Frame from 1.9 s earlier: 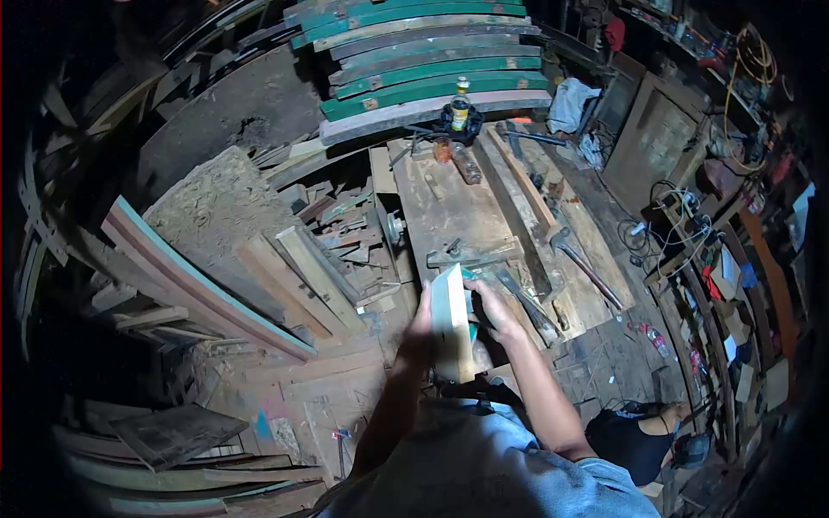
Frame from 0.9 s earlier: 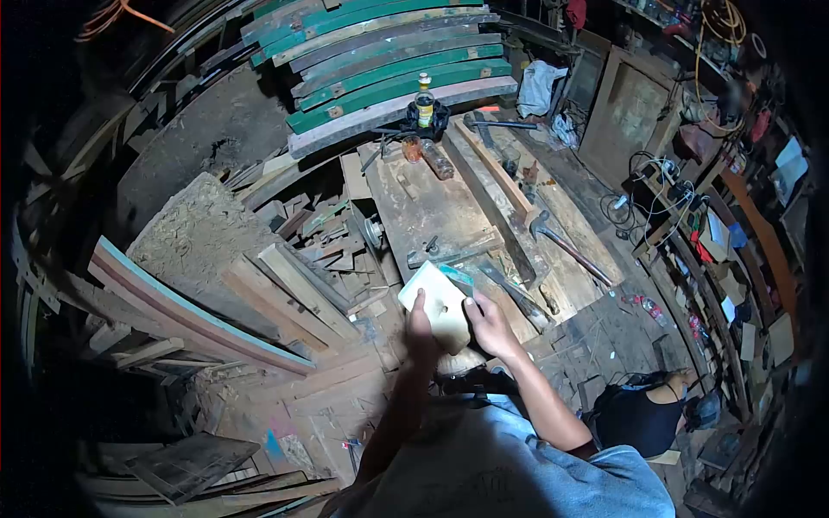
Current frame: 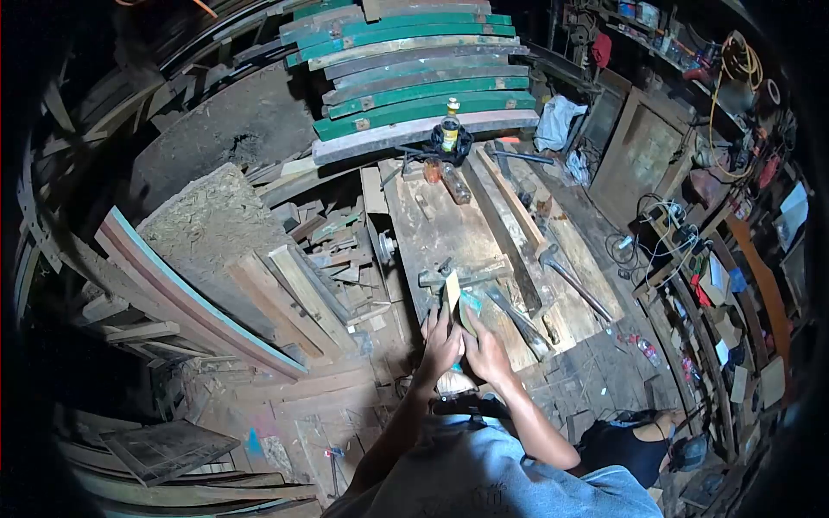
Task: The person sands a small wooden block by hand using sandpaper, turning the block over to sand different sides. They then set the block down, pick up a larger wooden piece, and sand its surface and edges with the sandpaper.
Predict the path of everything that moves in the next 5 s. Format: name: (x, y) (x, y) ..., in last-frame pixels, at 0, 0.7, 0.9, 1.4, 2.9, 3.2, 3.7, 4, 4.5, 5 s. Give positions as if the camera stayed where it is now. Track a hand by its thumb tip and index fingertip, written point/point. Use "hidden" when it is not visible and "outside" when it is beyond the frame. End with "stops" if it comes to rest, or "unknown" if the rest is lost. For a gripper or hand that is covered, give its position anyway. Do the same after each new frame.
folded sandpaper: (468, 311) (501, 314) (501, 310) (478, 303) (464, 295) (464, 294) (461, 296) (466, 292) (458, 297) (459, 297)
left hand: (457, 328)/(456, 307) (468, 333)/(456, 319) (458, 326)/(447, 315) stops
right hand: (467, 332)/(468, 306) (498, 310)/(505, 298) (503, 304)/(507, 296) (482, 296)/(489, 283) (477, 318)/(458, 295) (478, 317)/(457, 295) (477, 316)/(455, 296) (480, 314)/(457, 295) (480, 316)/(456, 304) (479, 315)/(456, 304)

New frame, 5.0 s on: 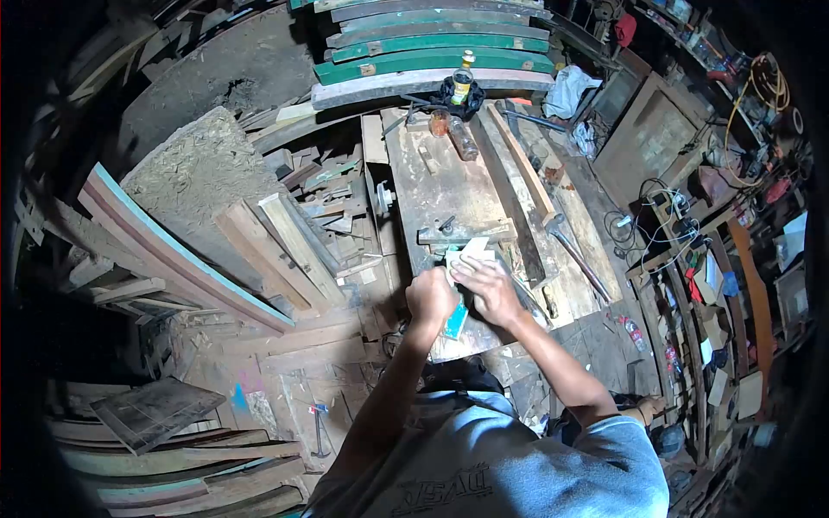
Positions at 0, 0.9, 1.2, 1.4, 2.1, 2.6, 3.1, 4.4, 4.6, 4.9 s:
folded sandpaper: (462, 260) (492, 236) (493, 234) (491, 230) (480, 247) (479, 250) (478, 248) (481, 241) (499, 232) (487, 239)
left hand: (445, 286)/(444, 283) (452, 282)/(449, 278) (452, 279)/(449, 277) (455, 279)/(453, 278) (456, 277)/(454, 274) (456, 273)/(454, 273) stops
right hand: (482, 282)/(459, 268) (493, 268)/(472, 251) (496, 264)/(475, 247) (492, 263)/(472, 246) (493, 269)/(471, 253) (492, 272)/(472, 255) (490, 269)/(472, 252) (493, 267)/(472, 250) (501, 263)/(481, 245) (498, 265)/(478, 247)

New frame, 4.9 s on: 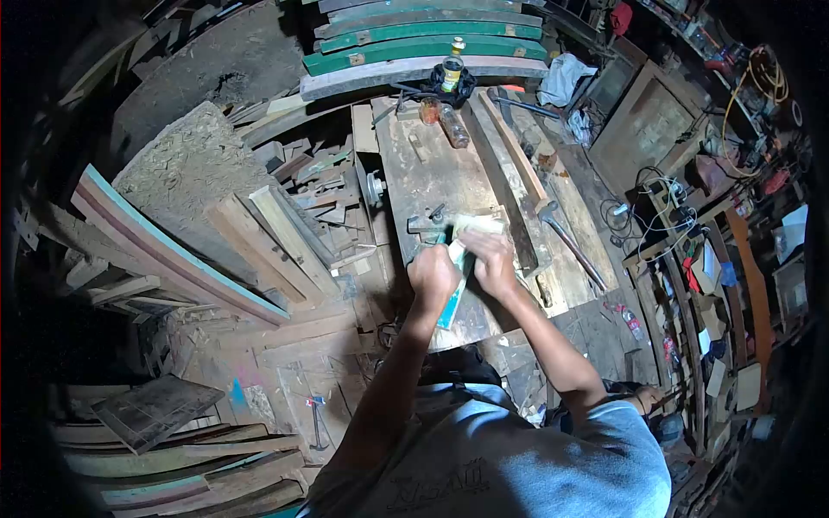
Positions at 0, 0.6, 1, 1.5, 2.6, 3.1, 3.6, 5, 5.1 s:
folded sandpaper: (477, 227) (470, 235) (499, 215) (489, 223) (486, 218) (487, 214) (480, 223) (488, 206) (472, 225)
right hand: (489, 253)/(468, 234) (482, 259)/(459, 244) (499, 245)/(479, 225) (491, 253)/(472, 234) (489, 248)/(468, 233) (494, 247)/(473, 227) (494, 252)/(472, 234) (492, 236)/(473, 221) (490, 241)/(469, 229)

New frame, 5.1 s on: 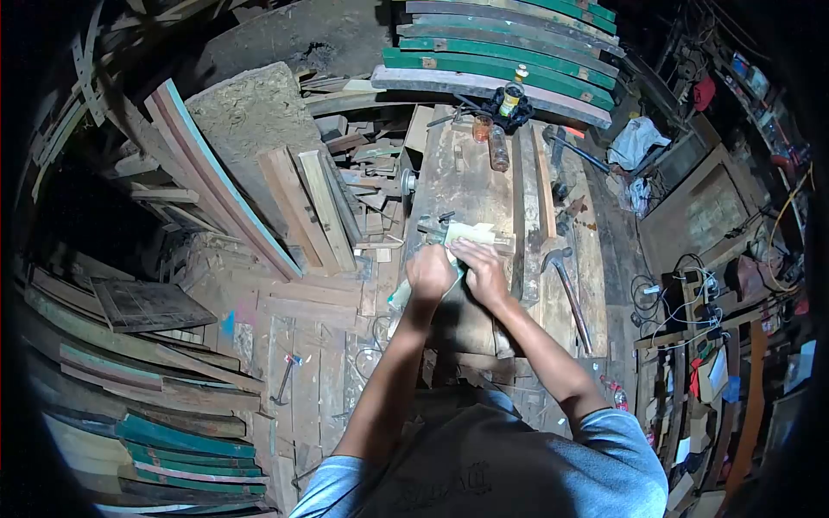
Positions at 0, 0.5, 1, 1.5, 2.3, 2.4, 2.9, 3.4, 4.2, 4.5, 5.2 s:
small pale wooden block: (453, 256) (454, 257) (453, 260) (451, 256) (460, 258) (456, 261) (450, 260) (455, 274) (439, 288) (441, 284) (432, 273)
folded sandpaper: (468, 236) (473, 239) (468, 239) (471, 232) (536, 302) (543, 306) (506, 273) (492, 278) (466, 250) (446, 254) (450, 246)
left hand: (442, 259)/(439, 260) (445, 262)/(438, 260) (442, 264)/(440, 261) (443, 264)/(438, 262) (457, 275)/(444, 268) (453, 278)/(444, 265) (450, 279)/(415, 240) (468, 296)/(420, 251) (443, 272)/(445, 269) (445, 302)/(438, 282) (429, 294)/(421, 278)
right hand: (480, 257)/(462, 239) (483, 264)/(463, 247) (479, 261)/(461, 246) (482, 254)/(465, 237) (536, 318)/(538, 294) (542, 321)/(549, 296) (505, 292)/(509, 260) (490, 290)/(484, 268) (479, 285)/(470, 255) (462, 287)/(439, 261) (454, 271)/(450, 252)

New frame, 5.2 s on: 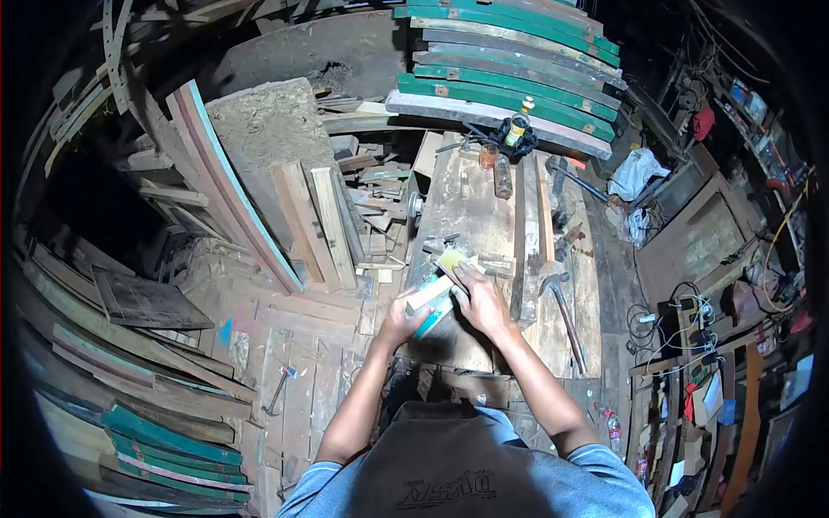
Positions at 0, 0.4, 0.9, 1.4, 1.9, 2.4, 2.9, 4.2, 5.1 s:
small pale wooden block: (435, 290) (438, 290) (450, 284) (443, 290) (438, 292) (442, 293) (453, 281) (447, 288) (442, 288)
folded sandpaper: (455, 264) (432, 276) (424, 288) (435, 275) (459, 258) (459, 264) (422, 284) (468, 252) (455, 257)
right hand: (458, 287)/(454, 270) (452, 300)/(439, 283) (447, 307)/(434, 292) (456, 297)/(448, 282) (456, 289)/(453, 274) (461, 293)/(455, 279) (451, 302)/(439, 287) (477, 280)/(471, 266) (460, 289)/(454, 270)

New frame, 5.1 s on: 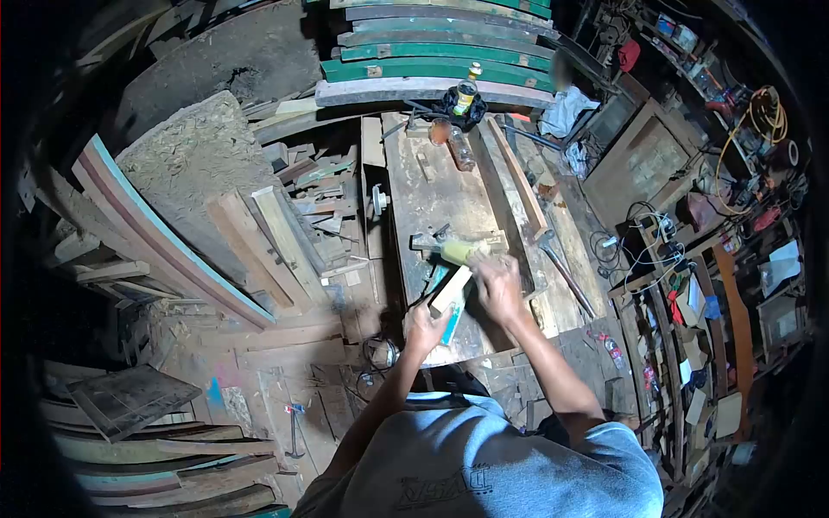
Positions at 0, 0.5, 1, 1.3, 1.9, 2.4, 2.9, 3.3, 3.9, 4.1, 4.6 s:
folded sandpaper: (464, 253) (453, 272) (424, 302) (425, 302) (425, 300) (459, 256) (471, 249) (472, 250) (465, 252) (450, 269) (453, 265)
right hand: (478, 283)/(467, 266) (476, 296)/(462, 284) (458, 311)/(446, 301) (461, 305)/(447, 294) (461, 304)/(450, 293) (482, 281)/(472, 268) (477, 277)/(468, 267) (487, 276)/(479, 265) (478, 281)/(471, 270) (477, 289)/(468, 276) (484, 282)/(473, 266)

